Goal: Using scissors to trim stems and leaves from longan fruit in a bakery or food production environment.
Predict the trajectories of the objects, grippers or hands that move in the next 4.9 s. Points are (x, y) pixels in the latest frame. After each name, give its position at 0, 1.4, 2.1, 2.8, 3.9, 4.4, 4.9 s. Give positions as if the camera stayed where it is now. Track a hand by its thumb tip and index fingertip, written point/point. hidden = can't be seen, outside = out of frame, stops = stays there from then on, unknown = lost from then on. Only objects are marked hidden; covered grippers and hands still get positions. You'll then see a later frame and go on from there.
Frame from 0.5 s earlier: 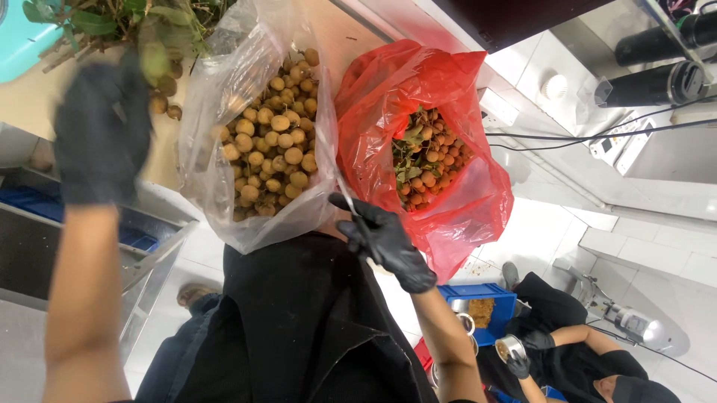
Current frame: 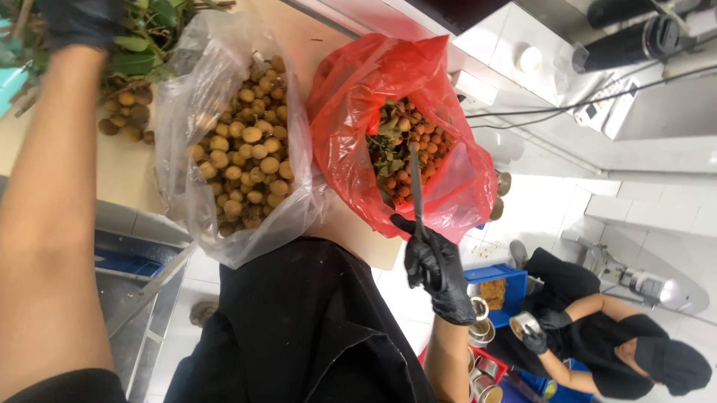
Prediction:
metal scissors: (418, 210) (458, 219) (465, 221) (456, 221) (483, 210) (323, 230) (275, 205)
leafy longan bunch: hidden (429, 144) (442, 146) (491, 157) (429, 120) (248, 146) (244, 177)
left hand: (142, 17)/(140, 9) (413, 124)/(407, 110) (415, 135)/(414, 127) (457, 160)/(469, 155) (392, 172)/(393, 168) (253, 212)/(253, 210) (270, 222)/(271, 219)
right hand: (416, 242)/(399, 223) (470, 225)/(449, 210) (478, 231)/(454, 214) (466, 222)/(431, 208) (489, 246)/(449, 212) (381, 273)/(315, 283) (295, 220)/(277, 245)

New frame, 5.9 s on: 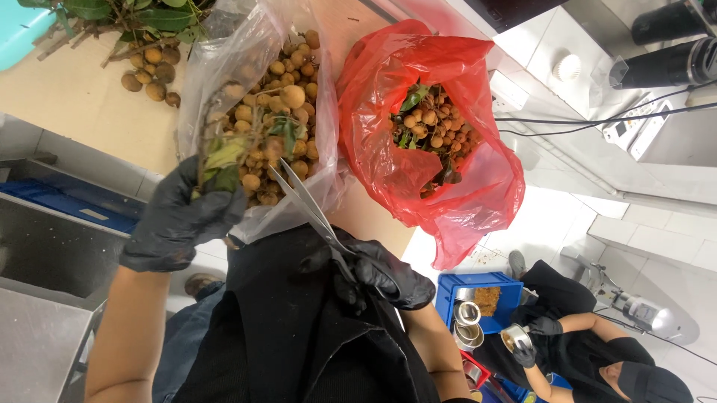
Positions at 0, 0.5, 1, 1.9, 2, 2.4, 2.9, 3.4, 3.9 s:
metal scissors: (320, 223) (320, 218) (358, 134) (358, 91) (313, 75) (220, 34) (277, 81) (324, 187) (308, 215)
leafy longan bunch: (247, 143) (250, 146) (272, 160) (156, 137) (98, 142) (61, 135) (177, 136) (194, 124) (229, 132)
single brown longan: hidden hidden (305, 170) (311, 114) hidden hidden hidden hidden hidden
left hand: (227, 197)/(231, 185) (242, 197)/(244, 183) (267, 222)/(271, 215) (187, 206)/(174, 208) (142, 195)/(126, 196) (92, 192)/(66, 172) (151, 206)/(156, 162) (185, 183)/(191, 159) (235, 193)/(238, 171)
right hand: (371, 273)/(318, 255) (359, 255)/(315, 256) (299, 185)/(325, 149) (298, 128)/(325, 87) (265, 117)/(285, 73) (202, 75)/(209, 45) (244, 155)/(250, 108) (315, 204)/(307, 193) (354, 218)/(318, 270)

